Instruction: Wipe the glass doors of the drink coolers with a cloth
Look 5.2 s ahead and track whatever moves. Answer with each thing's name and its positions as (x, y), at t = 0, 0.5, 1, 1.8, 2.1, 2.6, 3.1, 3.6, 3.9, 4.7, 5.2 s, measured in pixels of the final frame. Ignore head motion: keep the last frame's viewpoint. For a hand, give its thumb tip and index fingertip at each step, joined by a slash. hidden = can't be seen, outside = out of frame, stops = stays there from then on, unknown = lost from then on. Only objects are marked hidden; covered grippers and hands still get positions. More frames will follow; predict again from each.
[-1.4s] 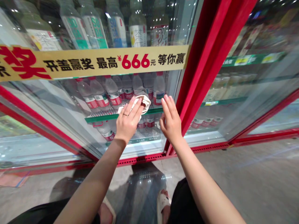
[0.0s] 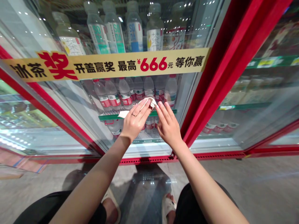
white cloth: (147, 105) (143, 103) (136, 104) (133, 106) (144, 101) (143, 104) (133, 105) (128, 104) (127, 109) (123, 110) (125, 109)
left hand: (145, 115)/(154, 106) (138, 114)/(148, 103) (132, 115)/(141, 104) (130, 117)/(138, 106) (139, 115)/(148, 104) (137, 116)/(146, 105) (128, 117)/(136, 105) (124, 116)/(131, 104) (123, 119)/(130, 109) (121, 119)/(127, 109) (121, 118)/(128, 109)
right hand: (159, 121)/(158, 107) (158, 120)/(157, 107) (157, 121)/(153, 107) (155, 120)/(151, 107) (157, 119)/(155, 106) (158, 120)/(155, 106) (154, 120)/(149, 105) (145, 120)/(137, 106) (144, 121)/(136, 106) (139, 124)/(132, 111) (139, 124)/(133, 111)

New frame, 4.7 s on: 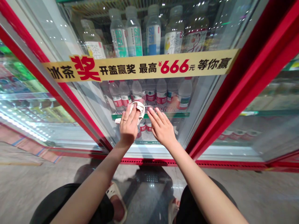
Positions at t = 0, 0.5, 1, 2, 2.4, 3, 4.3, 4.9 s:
white cloth: (137, 110) (138, 109) (141, 110) (140, 111) (139, 110) (136, 113) (122, 107) (122, 113)
left hand: (134, 119)/(140, 110) (134, 118)/(142, 109) (137, 119)/(144, 110) (135, 119)/(144, 110) (135, 119)/(143, 109) (131, 123)/(140, 114) (119, 116)/(125, 107) (119, 119)/(126, 112)
right hand: (152, 125)/(146, 112) (152, 125)/(147, 112) (153, 125)/(148, 112) (153, 124)/(148, 112) (153, 124)/(149, 112) (152, 124)/(148, 112) (147, 124)/(142, 113) (140, 126)/(131, 115)

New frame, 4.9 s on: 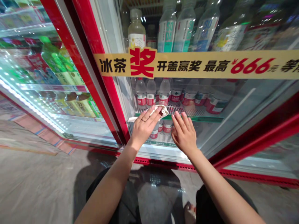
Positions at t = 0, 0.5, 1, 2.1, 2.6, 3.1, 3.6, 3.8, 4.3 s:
white cloth: (157, 113) (154, 108) (154, 109) (139, 109) (135, 108) (128, 108) (124, 106) (128, 112) (128, 114)
left hand: (152, 119)/(163, 112) (150, 117)/(158, 109) (150, 118)/(158, 111) (135, 115)/(141, 105) (131, 115)/(138, 105) (127, 116)/(130, 104) (122, 115)/(123, 102) (127, 118)/(126, 105) (125, 120)/(126, 108)
right hand: (173, 128)/(173, 117) (167, 126)/(166, 115) (166, 126)/(167, 115) (161, 129)/(157, 117) (162, 128)/(158, 116) (157, 129)/(152, 117) stops

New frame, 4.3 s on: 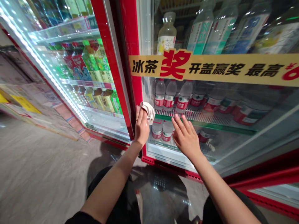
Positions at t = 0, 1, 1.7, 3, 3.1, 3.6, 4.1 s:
white cloth: (147, 113) (145, 111) (148, 116) (167, 117) (163, 114) (168, 117) (173, 118)
left hand: (143, 118)/(145, 107) (142, 118)/(141, 105) (145, 122)/(146, 110) (160, 124)/(169, 115) (157, 120)/(163, 110) (161, 122)/(169, 115) (165, 125)/(174, 117)
right hand: (174, 132)/(173, 119) (175, 132)/(173, 119) (175, 132)/(173, 119) (189, 136)/(186, 124) (190, 136)/(187, 123) stops

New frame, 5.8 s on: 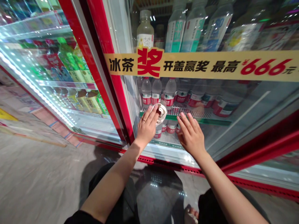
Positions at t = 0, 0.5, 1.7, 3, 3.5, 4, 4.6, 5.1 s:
white cloth: (159, 113) (156, 113) (171, 119) (169, 117) (171, 118) (174, 118) (176, 116) (181, 118)
left hand: (154, 120)/(160, 111) (150, 119)/(158, 109) (161, 124)/(173, 118) (161, 123)/(170, 116) (161, 124)/(172, 117) (165, 122)/(176, 116) (168, 122)/(178, 115) (172, 124)/(182, 118)
right hand: (181, 129)/(179, 118) (183, 130)/(180, 118) (186, 130)/(184, 118) (186, 130)/(185, 117) (186, 130)/(185, 118) (187, 130)/(187, 118) (196, 131)/(197, 118) (202, 133)/(205, 120)

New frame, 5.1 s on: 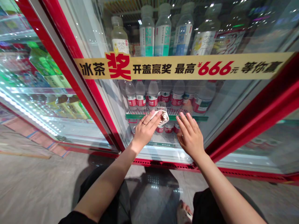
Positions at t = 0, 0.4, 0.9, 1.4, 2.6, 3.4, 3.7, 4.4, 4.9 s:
white cloth: (161, 118) (163, 118) (168, 115) (174, 115) (180, 124) (183, 121) (186, 124) (188, 125) (189, 124)
left hand: (153, 123)/(162, 117) (155, 123)/(165, 117) (159, 122)/(168, 115) (164, 123)/(176, 114) (170, 129)/(183, 123) (173, 127)/(186, 119) (178, 130)/(190, 123) stops
right hand: (181, 130)/(178, 118) (181, 132)/(179, 118) (189, 132)/(190, 117) (193, 133)/(196, 118) (196, 132)/(201, 116) (200, 130)/(208, 115) (200, 130)/(208, 114) (209, 129)/(221, 113) (214, 130)/(227, 113)

